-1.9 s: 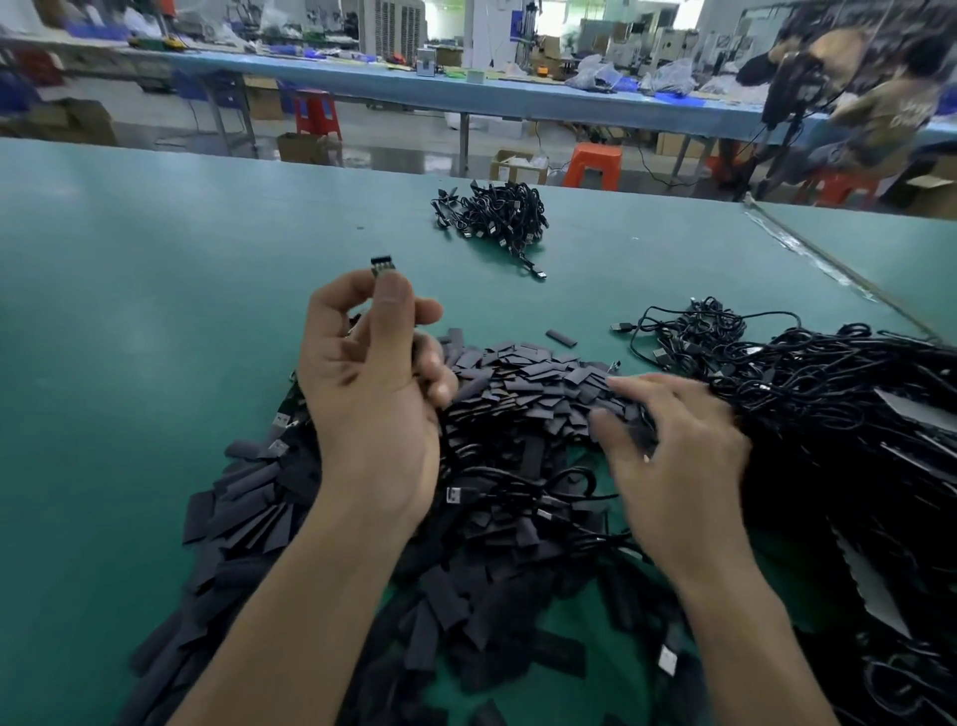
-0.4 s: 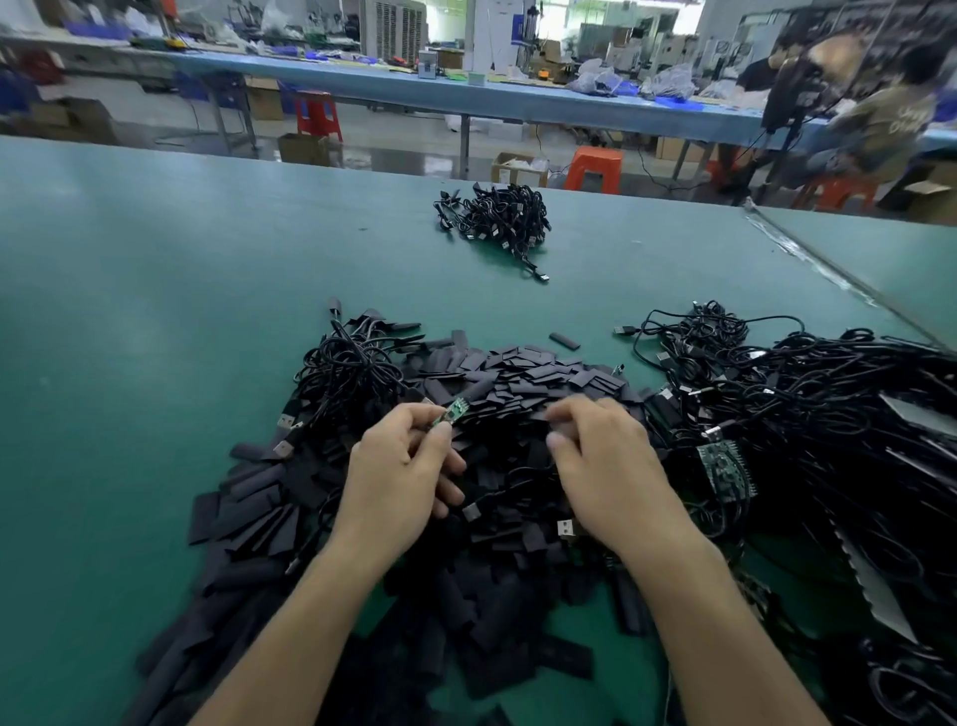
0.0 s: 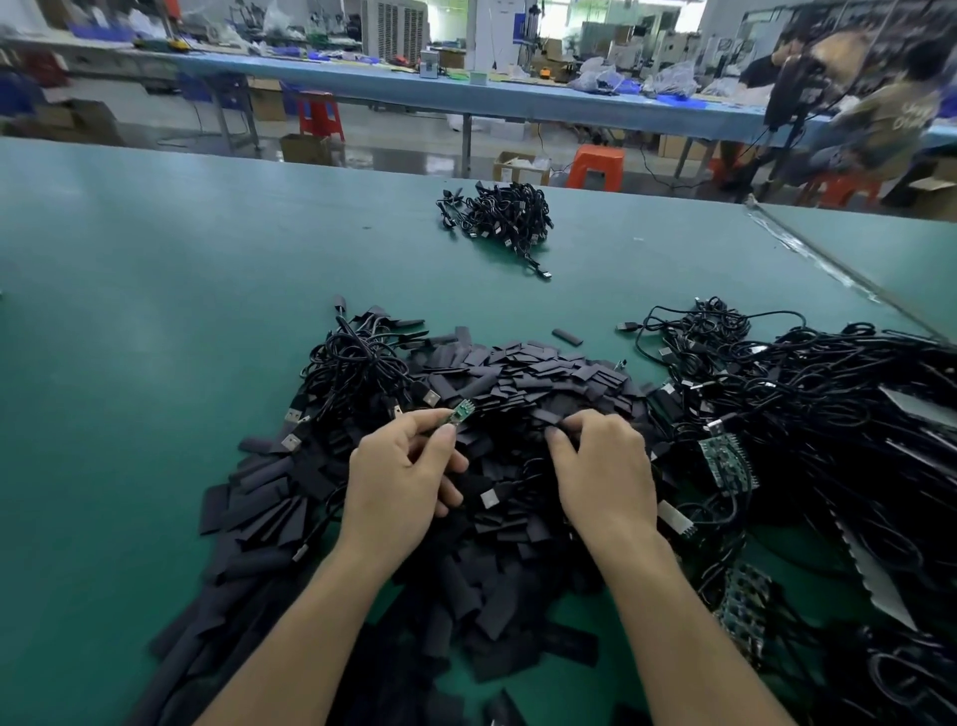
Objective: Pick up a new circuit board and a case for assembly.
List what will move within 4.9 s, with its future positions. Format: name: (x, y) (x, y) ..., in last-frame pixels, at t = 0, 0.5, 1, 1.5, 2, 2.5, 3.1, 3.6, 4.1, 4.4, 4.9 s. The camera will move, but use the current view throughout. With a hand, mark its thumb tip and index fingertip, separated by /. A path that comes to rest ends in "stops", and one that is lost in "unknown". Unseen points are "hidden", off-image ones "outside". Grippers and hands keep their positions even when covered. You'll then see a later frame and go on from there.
small green circuit board with USB cable: (462, 412) (464, 415) (489, 432) (493, 433) (496, 441) (488, 438) (471, 425) (472, 425) (484, 449) (485, 448) (484, 462)
black sleeve case: hidden hidden (511, 457) (519, 473) (523, 477) (501, 490) (501, 490) hidden hidden hidden hidden
black sleeve case: hidden hidden hidden hidden hidden hidden (526, 430) (496, 451) (528, 461) (531, 465) hidden
left hand: (447, 427)/(459, 417) (449, 434)/(460, 420) (481, 453)/(472, 434) (481, 454)/(475, 433) (484, 457)/(481, 436) (479, 452)/(471, 437) (455, 436)/(462, 437) (469, 433)/(465, 442) (489, 454)/(481, 440) (489, 454)/(480, 442) (495, 476)/(485, 459)
right hand: (554, 422)/(567, 419) (581, 402)/(569, 408) (504, 465)/(500, 446) (481, 489)/(475, 452) (484, 489)/(482, 460) (543, 429)/(556, 390) (548, 419)/(534, 456) (511, 438)/(505, 473) (488, 477)/(496, 438) (491, 476)/(499, 437) (563, 420)/(563, 382)

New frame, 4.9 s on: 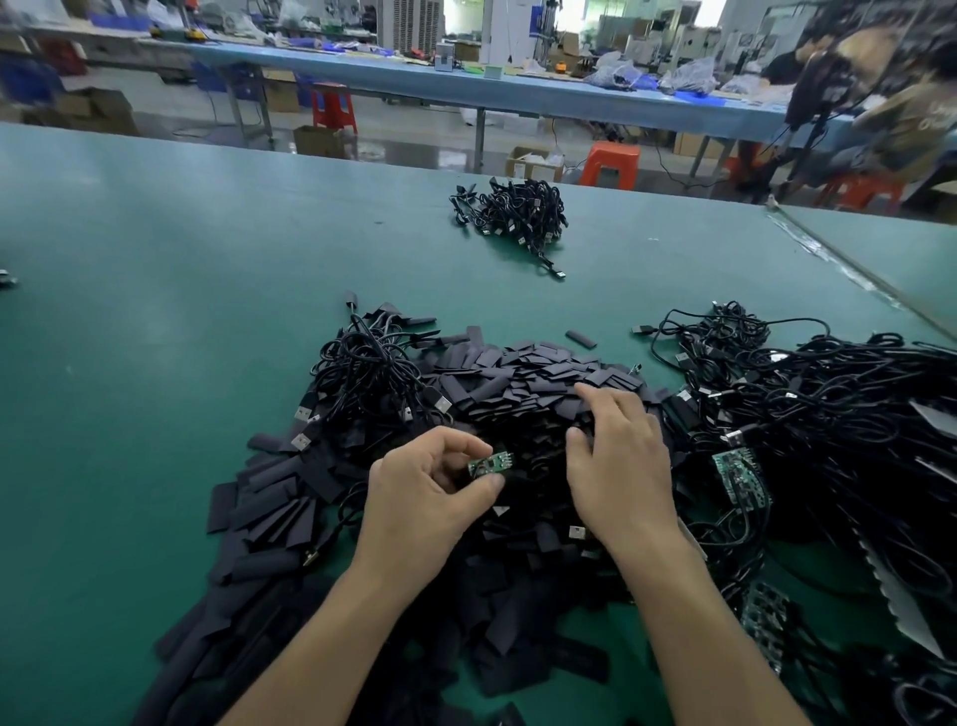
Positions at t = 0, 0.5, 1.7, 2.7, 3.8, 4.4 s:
small green circuit board with USB cable: (492, 464) (461, 424) (487, 441) (488, 437) (478, 432) (474, 430)
black sleeve case: hidden hidden (521, 464) (531, 484) (529, 486) (502, 459)
left hand: (502, 479)/(493, 461) (467, 432)/(473, 403) (497, 445)/(495, 452) (505, 458)/(492, 442) (488, 468)/(476, 445) (487, 465)/(475, 446)
right hand: (573, 423)/(574, 384) (578, 397)/(569, 399) (499, 484)/(526, 459) (488, 492)/(496, 446) (490, 490)/(491, 452) (507, 454)/(500, 441)

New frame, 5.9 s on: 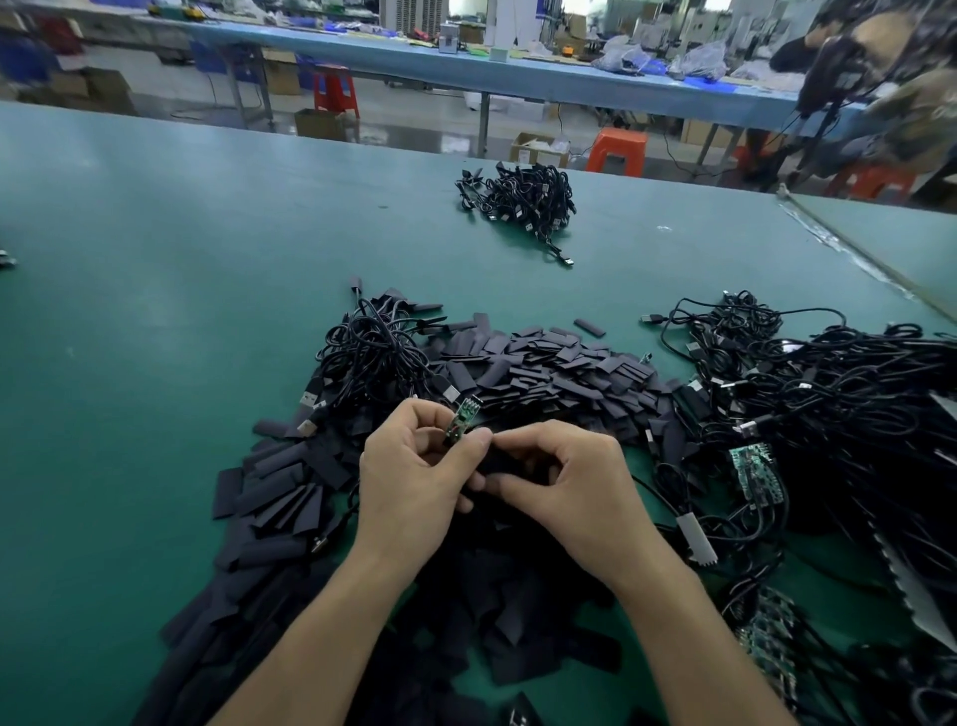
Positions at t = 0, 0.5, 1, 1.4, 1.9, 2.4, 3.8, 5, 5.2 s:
small green circuit board with USB cable: (465, 415) (505, 432) (508, 436) (511, 446) (512, 448) (507, 439) (515, 457) (488, 436) (492, 442)
black sleeve case: hidden (537, 433) (537, 439) (541, 447) (539, 453) (534, 436) (551, 460) (513, 428) (515, 433)
left hand: (482, 434)/(456, 431) (485, 429)/(493, 424) (483, 422)/(497, 426) (491, 432)/(502, 439) (497, 441)/(510, 449) (508, 457)/(504, 431) (508, 462)/(497, 442) (486, 448)/(474, 438) (489, 451)/(478, 441)
right hand: (487, 480)/(484, 440) (529, 452)/(529, 423) (533, 461)/(531, 423) (537, 466)/(530, 435) (530, 470)/(521, 434) (528, 451)/(540, 416) (516, 479)/(518, 441) (516, 459)/(531, 410) (521, 446)/(531, 416)

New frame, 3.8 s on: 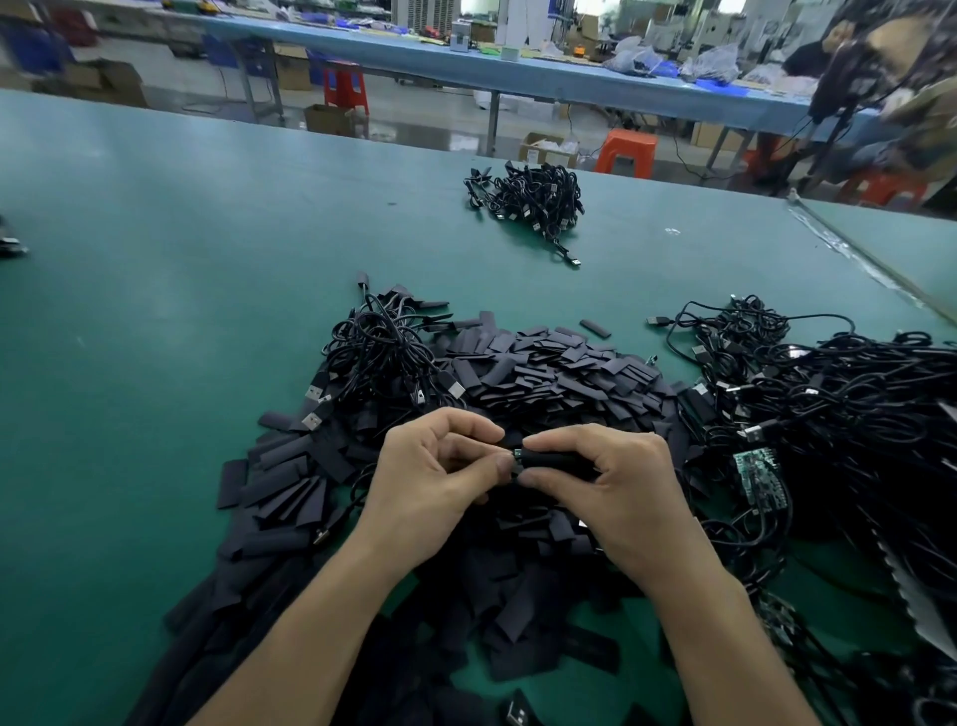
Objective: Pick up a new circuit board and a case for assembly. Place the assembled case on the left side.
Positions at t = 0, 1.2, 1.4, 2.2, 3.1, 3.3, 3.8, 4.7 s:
small green circuit board with USB cable: (517, 457) (491, 436) (494, 441) (371, 266) hidden hidden hidden hidden
black sleeve case: (553, 461) (516, 428) (518, 432) (376, 251) hidden hidden hidden hidden
green circuit board strip with cables: (761, 479) (761, 479) (761, 479) hidden (576, 410) (595, 417) (580, 407) (684, 406)
left hand: (510, 462)/(500, 441) (488, 447)/(477, 436) (492, 451)/(481, 440) (364, 276)/(362, 278) (553, 423)/(554, 404) (555, 425)/(566, 419) (579, 420)/(576, 423) (538, 351)/(541, 354)
right hand: (518, 478)/(521, 440) (518, 459)/(534, 411) (523, 446)/(535, 416) (659, 445)/(654, 408) (561, 441)/(567, 384) (566, 423)/(587, 378) (578, 414)/(569, 422) (695, 392)/(690, 395)

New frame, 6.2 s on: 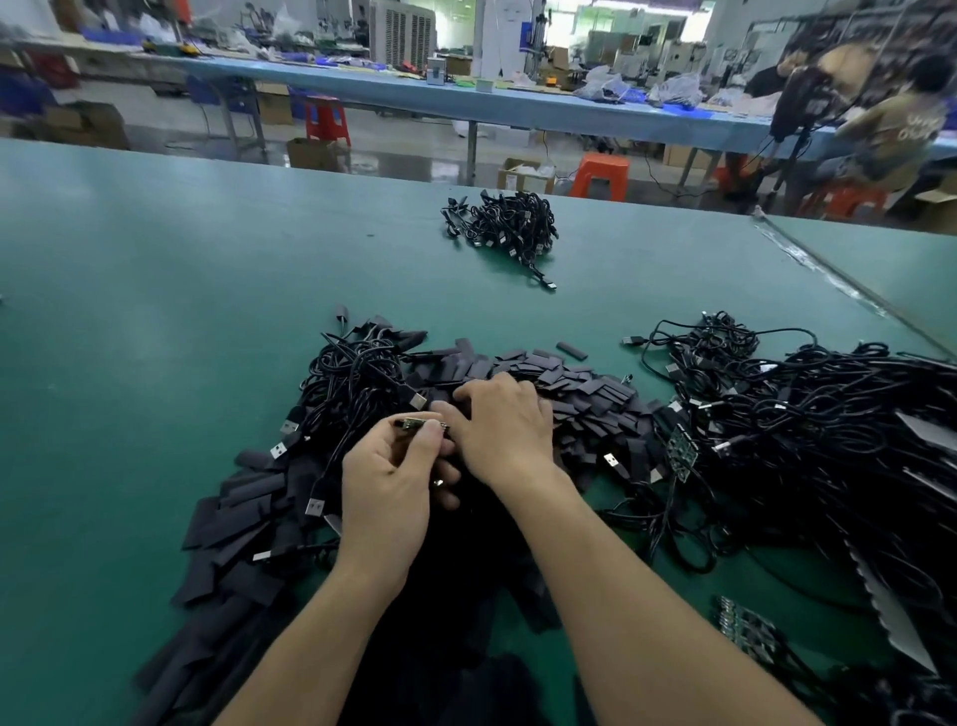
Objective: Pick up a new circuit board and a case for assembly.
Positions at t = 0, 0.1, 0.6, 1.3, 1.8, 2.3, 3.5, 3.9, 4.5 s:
small green circuit board with USB cable: (414, 425) (418, 426) (427, 425) (487, 465) (498, 461) (503, 474) (503, 469) (504, 485) (502, 483)
black sleeve case: hidden hidden (492, 412) (511, 474) (530, 479) (519, 475) (536, 479) (536, 491) (537, 488)
left hand: (429, 423)/(448, 425) (435, 421)/(454, 422) (441, 421)/(450, 421) (489, 459)/(484, 448) (479, 449)/(490, 444) (498, 464)/(518, 456) (479, 463)/(505, 458) (483, 473)/(511, 476) (514, 493)/(512, 476)
right hand: (435, 396)/(456, 395) (437, 399)/(461, 393) (497, 402)/(499, 390) (524, 482)/(513, 460) (534, 464)/(533, 448) (529, 479)/(528, 464) (522, 493)/(526, 464) (520, 506)/(522, 473) (526, 503)/(526, 469)

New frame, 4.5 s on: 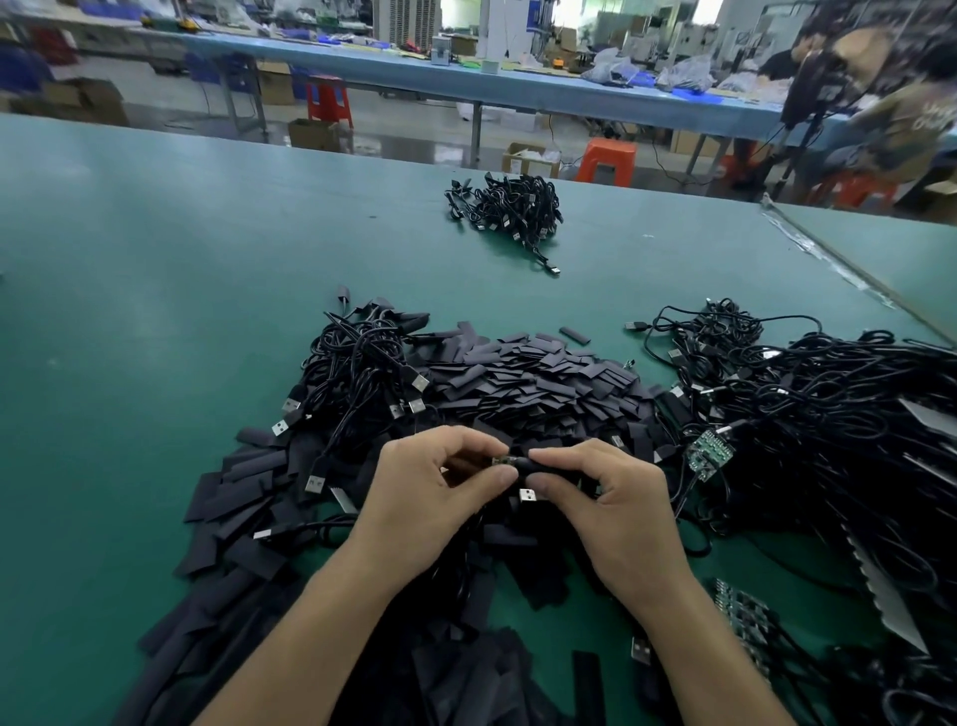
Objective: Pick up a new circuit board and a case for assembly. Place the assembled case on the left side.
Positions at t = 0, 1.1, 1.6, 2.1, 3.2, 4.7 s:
small green circuit board with USB cable: (504, 463) (506, 479) (506, 482) (507, 485) (490, 457) hidden
black sleeve case: (538, 469) (544, 480) (544, 484) (538, 487) (515, 451) hidden
left hand: (515, 473)/(514, 456) (492, 474)/(506, 440) (492, 476)/(507, 447) (494, 482)/(509, 452) (480, 460)/(489, 432) (506, 404)/(517, 390)
right hand: (527, 483)/(527, 450) (525, 483)/(524, 462) (519, 484)/(519, 463) (511, 501)/(512, 462) (527, 474)/(538, 430) (572, 448)/(566, 433)

